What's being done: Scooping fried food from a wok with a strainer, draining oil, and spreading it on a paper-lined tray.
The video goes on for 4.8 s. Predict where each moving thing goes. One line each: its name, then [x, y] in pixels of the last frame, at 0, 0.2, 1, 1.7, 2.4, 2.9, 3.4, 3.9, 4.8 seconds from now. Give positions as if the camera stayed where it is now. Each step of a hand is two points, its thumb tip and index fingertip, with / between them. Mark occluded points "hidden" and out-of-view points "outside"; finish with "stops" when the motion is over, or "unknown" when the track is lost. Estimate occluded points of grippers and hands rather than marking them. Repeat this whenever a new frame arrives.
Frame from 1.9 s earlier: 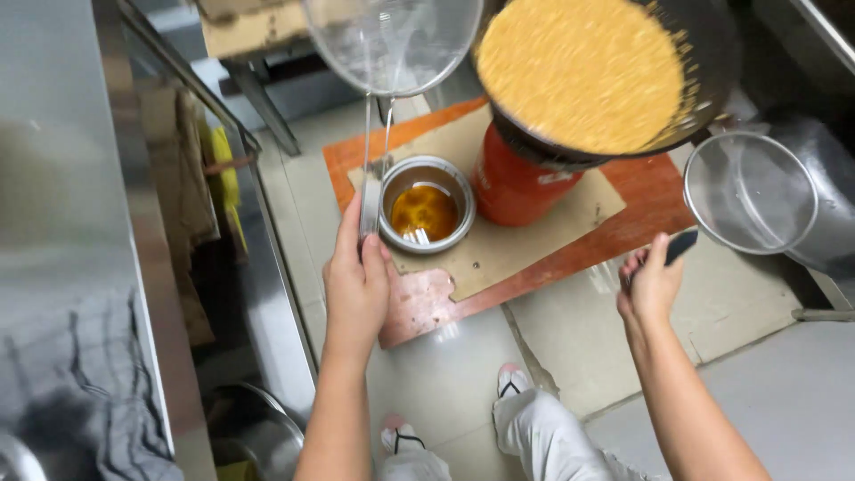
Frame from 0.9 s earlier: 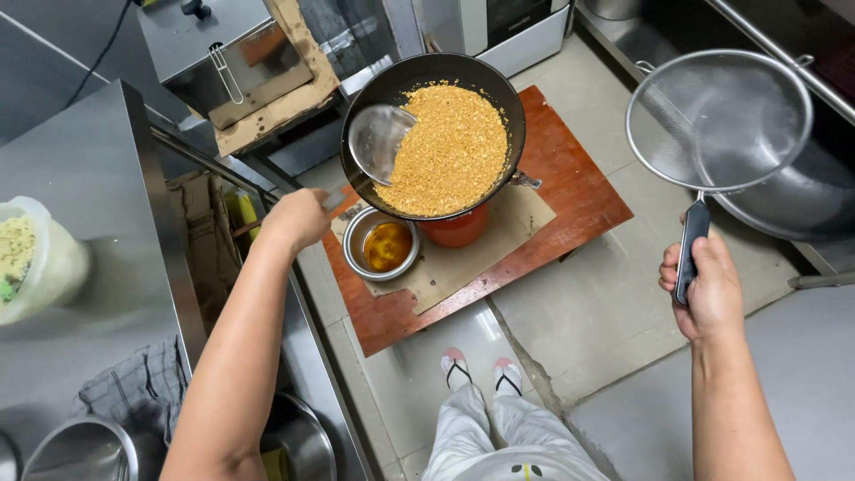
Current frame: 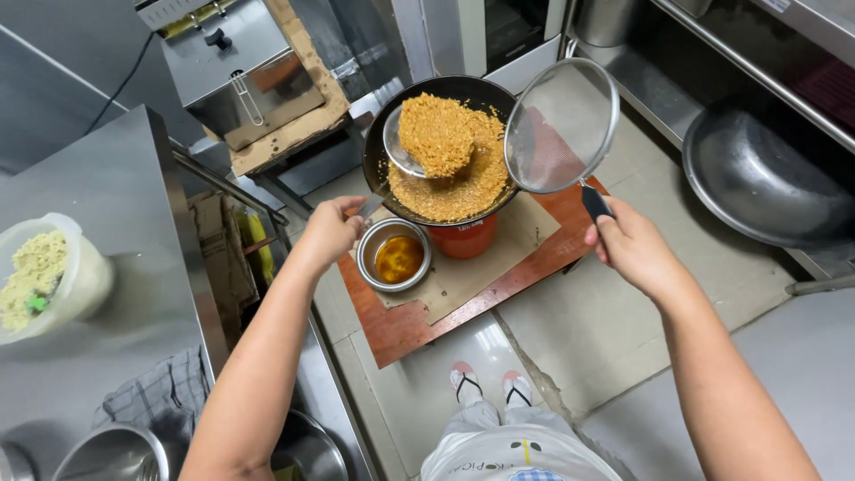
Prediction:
flat mesh skimmer with wire handle: [422, 140] [414, 114] [436, 69] [383, 149] [455, 153] [409, 142] [433, 93] [386, 89] [400, 96]
mesh strainer with black handle: [561, 127] [513, 131] [479, 133] [482, 112] [517, 96] [514, 113] [461, 128] [471, 129] [504, 112]
golden fried food bits: [437, 135] [428, 111] [477, 140] [482, 121] [516, 105] [518, 119] [463, 136] [469, 139] [500, 123]
left hand: [359, 220]/[364, 202] [343, 210]/[340, 192] [345, 206]/[351, 178] [342, 194]/[342, 200] [415, 221]/[414, 212] [362, 238]/[358, 219] [372, 239]/[365, 200] [331, 216]/[329, 179] [337, 174]/[338, 153]
right hand: [600, 217]/[585, 211] [549, 206]/[538, 199] [517, 209]/[506, 200] [529, 185]/[518, 175] [576, 170]/[559, 164] [558, 184]/[547, 177] [507, 192]/[495, 187] [523, 191]/[510, 185] [565, 181]/[548, 172]

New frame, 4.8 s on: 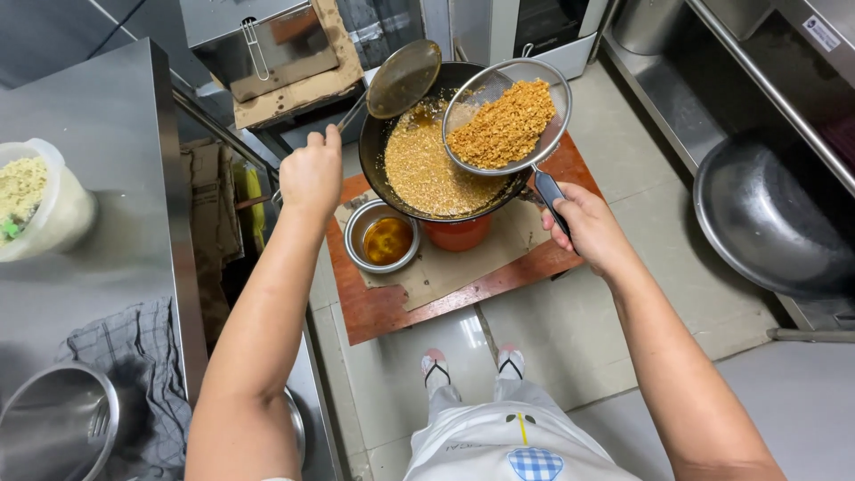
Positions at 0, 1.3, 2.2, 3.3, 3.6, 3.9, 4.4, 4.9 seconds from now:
flat mesh skimmer with wire handle: [403, 80] [395, 112] [430, 57] [407, 167] [453, 175] [449, 146] [396, 115] [456, 106]
mesh strainer with black handle: [508, 118] [523, 119] [470, 129] [503, 120] [513, 113] [522, 117] [517, 138] [471, 132]
golden fried food bits: [504, 127] [523, 127] [468, 136] [501, 128] [510, 122] [517, 125] [516, 145] [469, 141]
left hand: [326, 152]/[330, 130] [331, 217]/[328, 197] [323, 197]/[330, 155] [313, 177]/[322, 174] [369, 205]/[374, 201] [396, 199]/[398, 189] [340, 208]/[336, 191] [357, 239]/[368, 209]
right hand: [557, 201]/[543, 187] [557, 200]/[546, 189] [515, 203]/[504, 192] [553, 202]/[539, 188] [563, 201]/[549, 185] [572, 208]/[556, 191] [558, 219]/[547, 207] [514, 210]/[502, 196]

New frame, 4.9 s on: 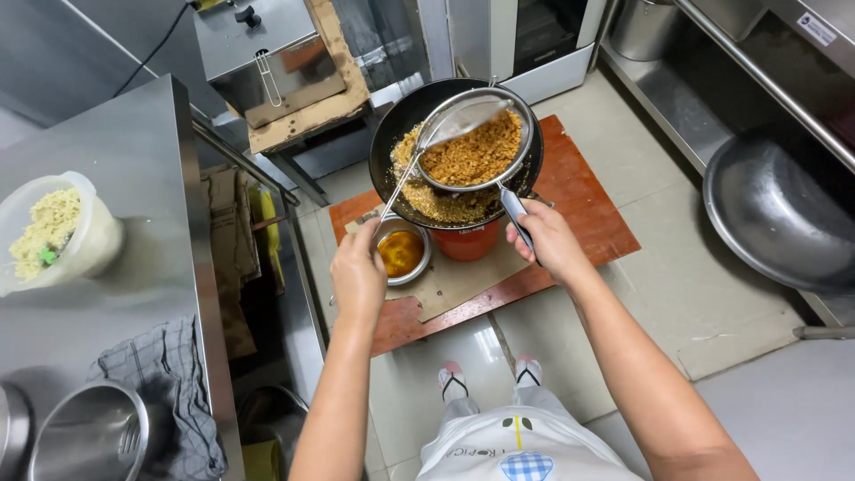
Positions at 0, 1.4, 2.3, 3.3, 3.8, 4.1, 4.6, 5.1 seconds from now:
flat mesh skimmer with wire handle: [460, 120] [408, 105] [467, 174] [399, 109] [415, 166] [452, 188] [458, 166] [406, 108]
mesh strainer with black handle: [474, 144] [486, 130] [515, 114] [508, 119] [512, 122] [520, 120] [529, 121] [514, 139]
golden fried food bits: [473, 152] [483, 134] [511, 118] [504, 123] [508, 126] [516, 124] [525, 125] [513, 142]
left hand: [370, 251]/[379, 222] [352, 211]/[360, 183] [405, 226]/[408, 212] [325, 188]/[334, 159] [326, 197]/[339, 187] [371, 223]/[378, 211] [392, 235]/[393, 219] [344, 237]/[340, 216]
right hand: [520, 217]/[508, 204] [539, 209]/[526, 193] [571, 199]/[555, 183] [565, 206]/[549, 189] [568, 208]/[550, 192] [576, 209]/[561, 192] [582, 210]/[567, 194] [558, 219]/[547, 204]

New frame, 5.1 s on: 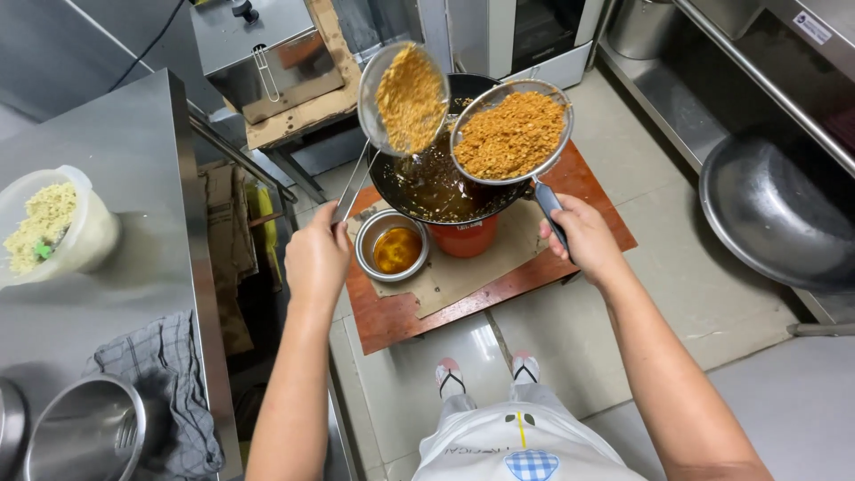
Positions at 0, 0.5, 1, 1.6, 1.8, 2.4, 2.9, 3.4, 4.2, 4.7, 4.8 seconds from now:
flat mesh skimmer with wire handle: [403, 100] [471, 130] [473, 125] [459, 106] [449, 119] [377, 87] [405, 108] [458, 162] [420, 113] [411, 86] [412, 100]
mesh strainer with black handle: [512, 132] [471, 143] [470, 141] [472, 144] [476, 136] [496, 103] [501, 72] [507, 82] [500, 83] [505, 90] [506, 93]
golden fried food bits: [510, 135] [464, 167] [462, 166] [473, 154] [483, 143] [492, 104] [494, 73] [500, 85] [495, 85] [500, 93] [500, 94]
left hand: [342, 228]/[337, 208] [404, 253]/[406, 231] [413, 249]/[413, 226] [401, 245]/[399, 219] [399, 248]/[396, 222] [372, 230]/[368, 203] [361, 205]/[360, 174] [382, 215]/[388, 203] [355, 175]/[362, 152] [312, 118]/[336, 102] [313, 112]/[337, 104]
right hand: [554, 212]/[543, 198] [519, 216]/[506, 203] [515, 217]/[505, 203] [515, 219]/[504, 206] [522, 216]/[510, 200] [549, 186]/[536, 171] [565, 163]/[549, 146] [570, 173]/[551, 156] [563, 172]/[545, 156] [566, 181]/[548, 163] [566, 182]/[548, 165]

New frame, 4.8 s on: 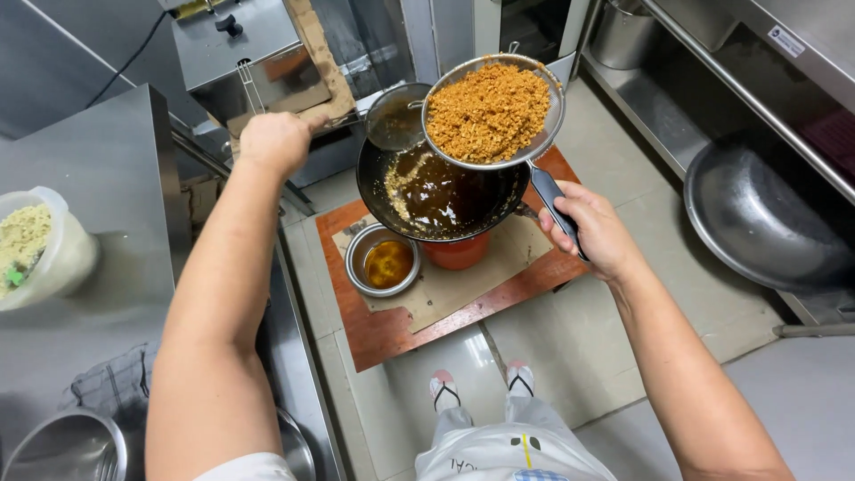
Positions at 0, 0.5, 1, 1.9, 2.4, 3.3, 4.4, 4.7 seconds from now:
flat mesh skimmer with wire handle: [399, 118] [403, 170] [458, 192] [393, 117] [405, 182] [400, 146] [454, 149] [459, 145]
mesh strainer with black handle: [493, 112] [498, 121] [501, 118] [483, 110] [493, 115] [506, 135] [449, 168] [446, 171]
golden fried food bits: [488, 114] [492, 122] [495, 120] [476, 111] [488, 116] [502, 137] [436, 187] [429, 187]
left hand: [299, 131]/[323, 122] [302, 167]/[319, 156] [368, 218]/[376, 209] [320, 189]/[331, 163] [311, 214]/[323, 201] [350, 252]/[346, 237] [392, 273]/[393, 249] [392, 270]/[395, 246]
right hand: [555, 200]/[537, 183] [557, 208]/[538, 193] [563, 208]/[546, 191] [546, 200]/[530, 183] [556, 207]/[538, 191] [554, 222]/[540, 207] [497, 240]/[485, 225] [494, 239]/[483, 224]

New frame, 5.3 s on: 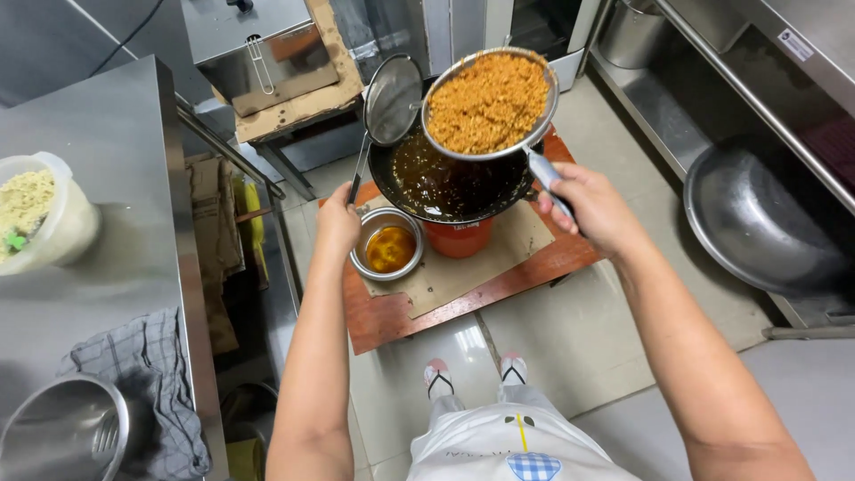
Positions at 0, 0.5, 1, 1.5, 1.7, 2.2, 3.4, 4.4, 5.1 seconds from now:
flat mesh skimmer with wire handle: [393, 102] [438, 107] [488, 136] [471, 174] [448, 181] [477, 154] [450, 165] [467, 164] [443, 168]
mesh strainer with black handle: [490, 104] [521, 51] [524, 60] [509, 72] [503, 78] [492, 83] [489, 74] [508, 69] [505, 85]
golden fried food bits: [489, 103] [515, 50] [518, 59] [504, 73] [498, 78] [486, 86] [482, 77] [499, 71] [498, 85]
left hand: [348, 207]/[351, 185] [378, 180]/[387, 164] [387, 188]/[404, 173] [362, 202]/[381, 190] [342, 199]/[369, 185] [376, 209]/[409, 185] [343, 219]/[372, 200] [356, 224]/[380, 204] [334, 203]/[347, 183]
right hand: [552, 184]/[537, 169] [597, 141]/[576, 134] [599, 153]/[577, 141] [587, 165]/[565, 151] [581, 172]/[562, 185] [571, 182]/[550, 187] [562, 165]/[540, 164] [581, 156]/[558, 150] [562, 180]/[545, 172]

